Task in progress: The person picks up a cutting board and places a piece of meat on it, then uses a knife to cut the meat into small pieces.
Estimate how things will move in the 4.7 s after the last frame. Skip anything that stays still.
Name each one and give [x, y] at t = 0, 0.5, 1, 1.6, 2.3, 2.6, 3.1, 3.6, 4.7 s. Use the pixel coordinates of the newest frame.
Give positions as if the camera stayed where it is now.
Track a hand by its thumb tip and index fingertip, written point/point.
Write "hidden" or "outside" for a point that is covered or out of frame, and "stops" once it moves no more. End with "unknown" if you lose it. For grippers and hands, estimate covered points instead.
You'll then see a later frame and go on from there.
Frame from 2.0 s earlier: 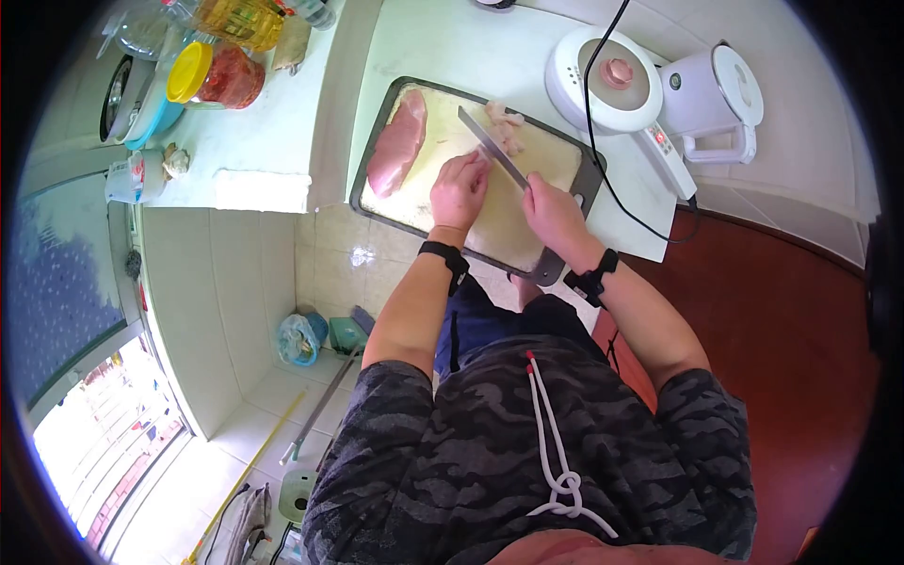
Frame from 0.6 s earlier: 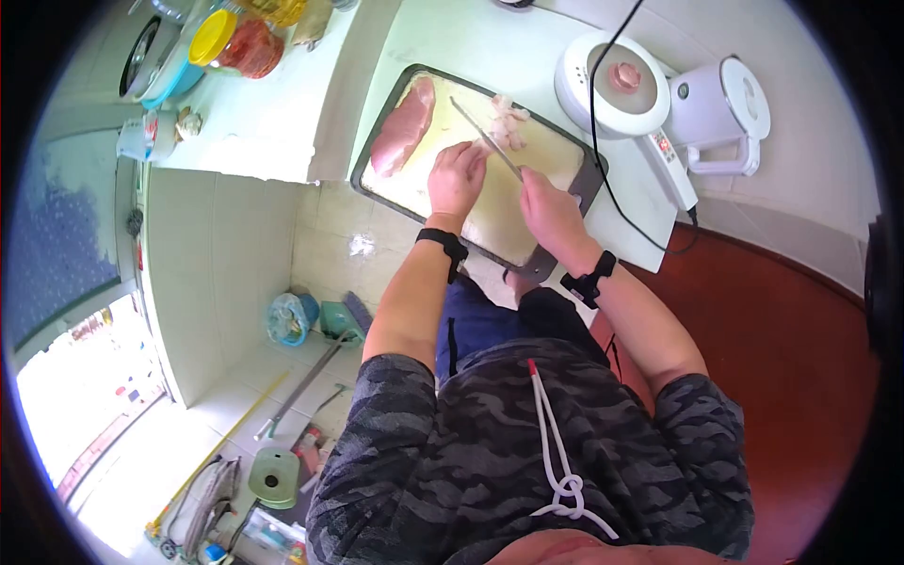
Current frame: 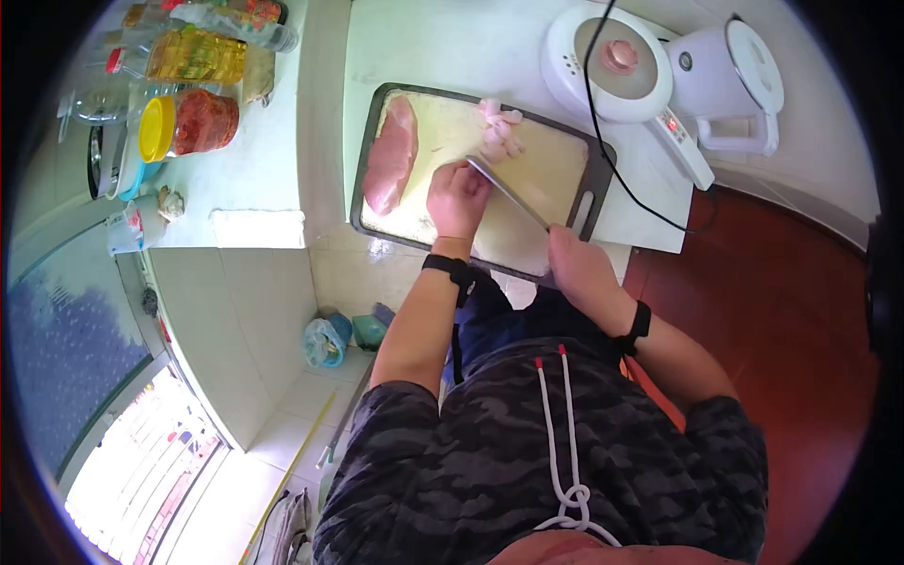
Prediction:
steel kitchen cleaver: [508, 192] [505, 182] [499, 171] [506, 180] [479, 166] [496, 184] [481, 168] [478, 163] [517, 163]
right hand: [553, 249]/[555, 238] [537, 230]/[544, 227] [525, 215]/[537, 211] [534, 216]/[545, 213] [521, 210]/[531, 206] [532, 231]/[544, 227] [517, 209]/[528, 206] [513, 208]/[525, 205] [546, 216]/[551, 210]

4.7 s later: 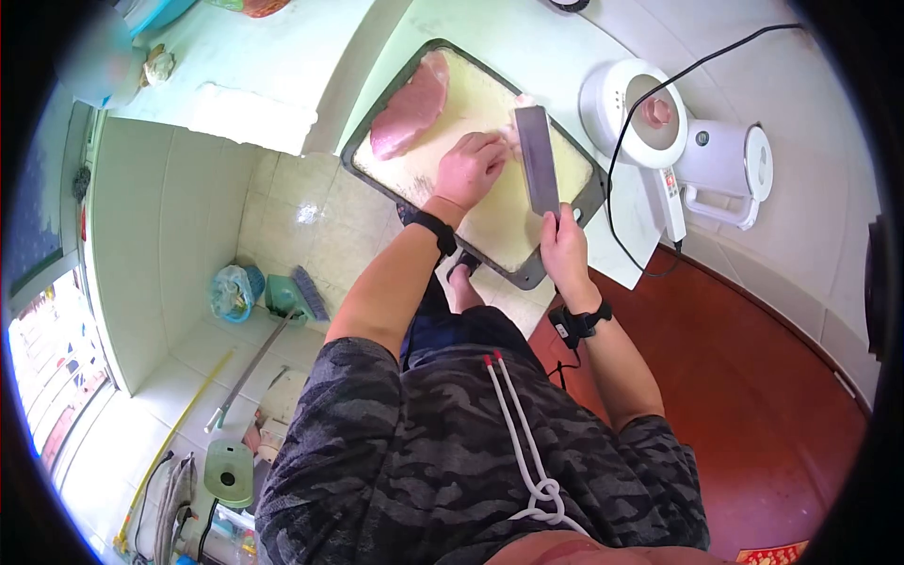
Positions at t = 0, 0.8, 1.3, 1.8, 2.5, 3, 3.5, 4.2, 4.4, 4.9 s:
steel kitchen cleaver: [538, 160] [508, 153] [493, 125] [494, 127] [505, 131] [510, 149] [501, 167] [509, 171] [474, 108] [472, 107]
small chunk of raw meat: [506, 141] [494, 148] [493, 148] [492, 150] [484, 155] [493, 147] [488, 152] stops
left hand: [498, 160]/[499, 149] [493, 161]/[491, 156] [491, 159]/[489, 154] [487, 164]/[492, 160] [483, 171]/[487, 164] [491, 166]/[490, 157] [485, 163]/[487, 157] [481, 166]/[486, 162] stops
right hand: [548, 214]/[551, 212] [529, 204]/[537, 203] [509, 166]/[518, 165] [514, 178]/[523, 177] [522, 178]/[531, 175] [534, 210]/[537, 194] [532, 228]/[534, 212] [525, 219]/[533, 218] [496, 155]/[507, 155] [491, 154]/[502, 153]

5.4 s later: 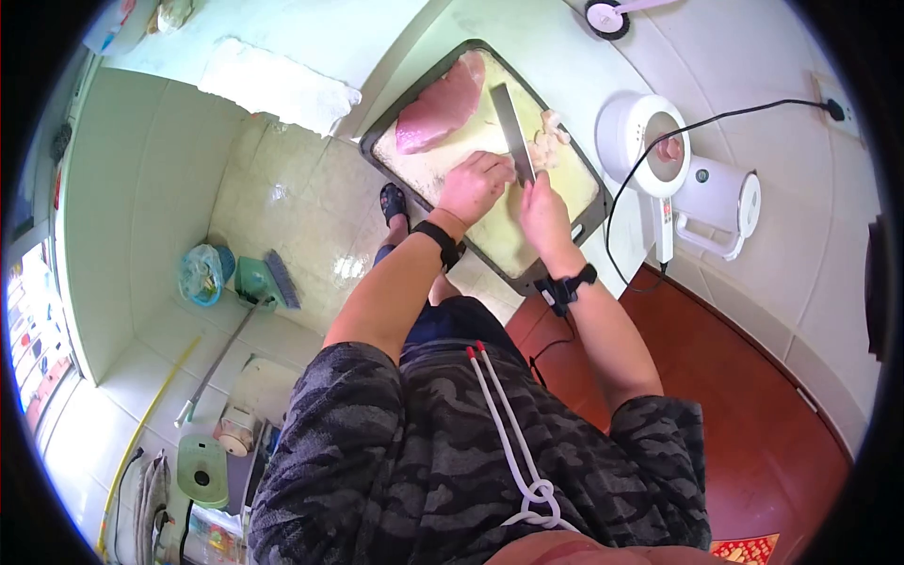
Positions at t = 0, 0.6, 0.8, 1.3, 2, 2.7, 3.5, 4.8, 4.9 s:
steel kitchen cleaver: [513, 133] [558, 192] [560, 177] [551, 184] [535, 186] [527, 150] [534, 196] [526, 169] [530, 181]
small chunk of raw meat: [510, 167] [533, 156] [529, 156] [519, 161] stops
left hand: [501, 180]/[510, 179] [519, 173]/[532, 164] [516, 170]/[529, 160] [502, 174]/[518, 162] [518, 176]/[520, 170] [515, 172]/[519, 169] [511, 170]/[518, 167] stops
right hand: [526, 183]/[534, 184] [564, 249]/[566, 242] [566, 240]/[568, 225] [555, 240]/[558, 226] [546, 257]/[554, 237] [540, 207]/[546, 205] [544, 240]/[550, 241] [540, 237]/[547, 223] [542, 251]/[549, 239]

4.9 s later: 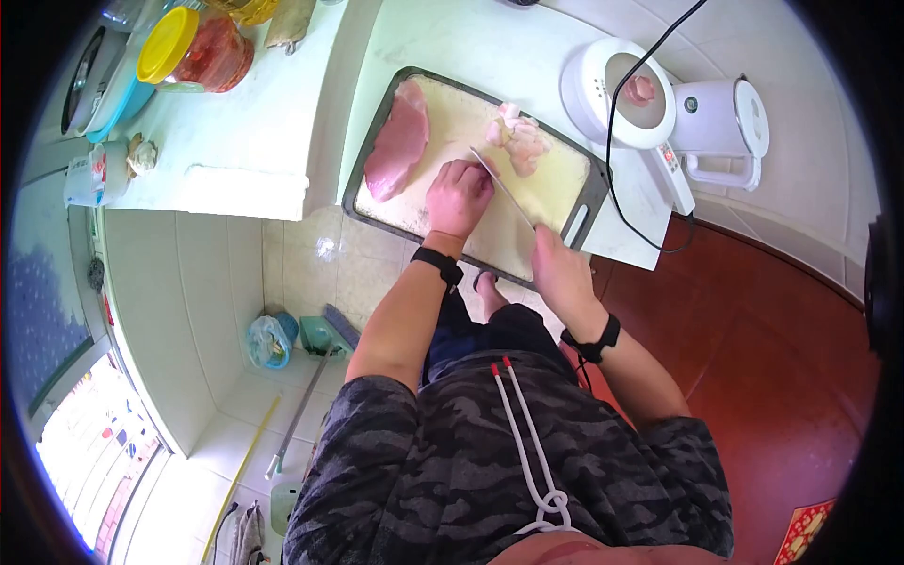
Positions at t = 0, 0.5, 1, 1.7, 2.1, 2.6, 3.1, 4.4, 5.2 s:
steel kitchen cleaver: [503, 185] [496, 173] [501, 173] [463, 129] [520, 160] [482, 173] [489, 175] [502, 184] [481, 158]
right hand: [538, 251]/[542, 236] [528, 229]/[534, 221] [524, 218]/[534, 216] [491, 173]/[501, 165] [540, 204]/[548, 200] [520, 223]/[527, 220] [527, 231]/[533, 221] [525, 222]/[536, 223] [509, 205]/[519, 202]

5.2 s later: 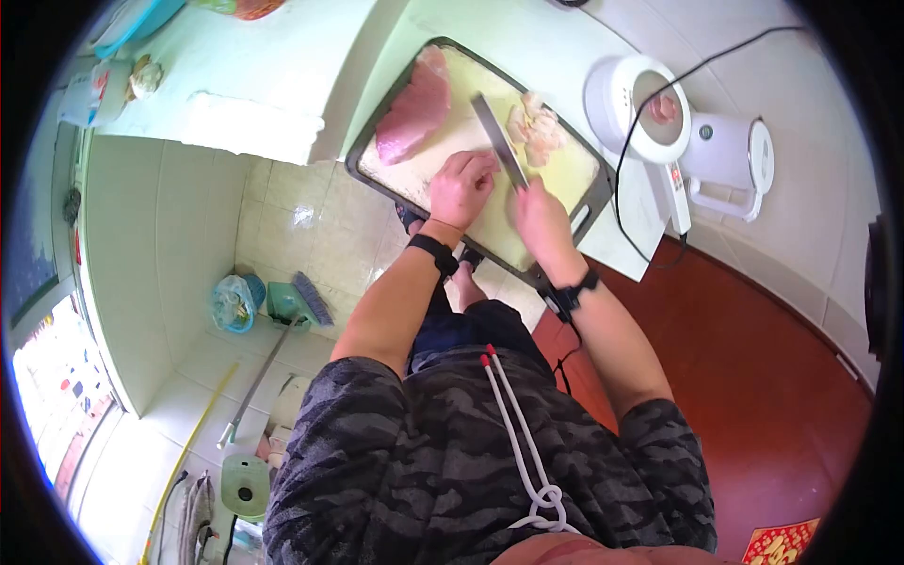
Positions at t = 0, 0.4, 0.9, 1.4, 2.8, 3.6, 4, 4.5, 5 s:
steel kitchen cleaver: [499, 140] [535, 149] [522, 146] [521, 172] [513, 144] [528, 136] [506, 148] [490, 124] [479, 101]
small chunk of raw meat: [489, 161] [486, 152] [507, 149] [506, 151] [499, 148] stops
left hand: [484, 174]/[492, 169] [491, 153]/[489, 137] [505, 161]/[509, 152] [502, 162]/[502, 155] [493, 162]/[499, 157] [498, 166]/[503, 157] [497, 166]/[500, 159] [496, 165]/[497, 160] [491, 162]/[491, 159]
right hand: [519, 190]/[528, 190] [548, 196]/[554, 196] [543, 212]/[547, 189] [544, 237]/[549, 222] [533, 197]/[541, 191] [545, 193]/[548, 180] [533, 212]/[535, 192] [521, 188]/[525, 175] [504, 147]/[512, 143]

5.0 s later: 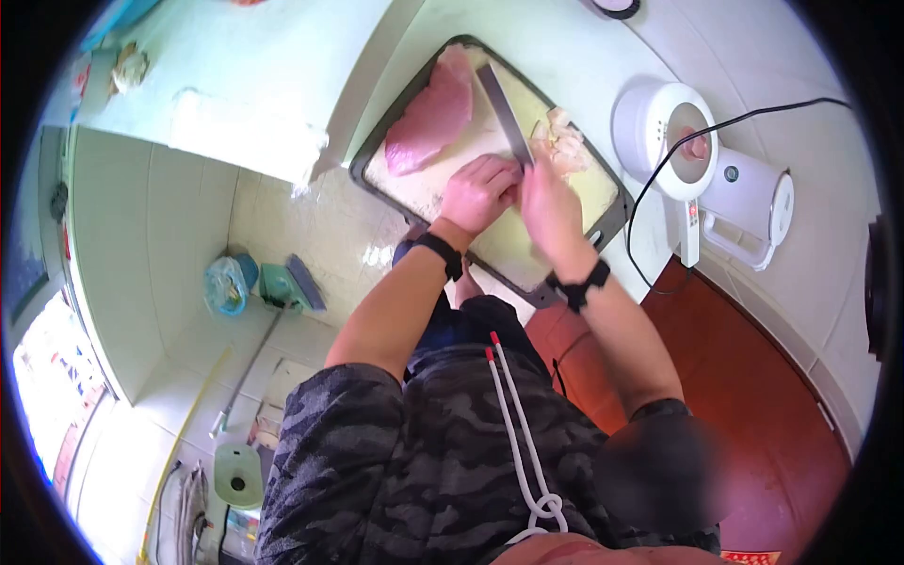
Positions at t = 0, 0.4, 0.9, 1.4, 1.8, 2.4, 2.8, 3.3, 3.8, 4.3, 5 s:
steel kitchen cleaver: [504, 116] [530, 164] [525, 156] [548, 168] [521, 171] [515, 167] [495, 110] [497, 109] [549, 175] [539, 175] [510, 158]
right hand: [526, 172]/[535, 167] [544, 219]/[553, 217] [540, 210]/[550, 206] [558, 222]/[567, 220] [541, 231]/[549, 228] [537, 226]/[544, 216] [516, 174]/[525, 173] [515, 171]/[528, 176] [561, 226]/[570, 222] [552, 236]/[558, 232] [535, 221]/[541, 213]

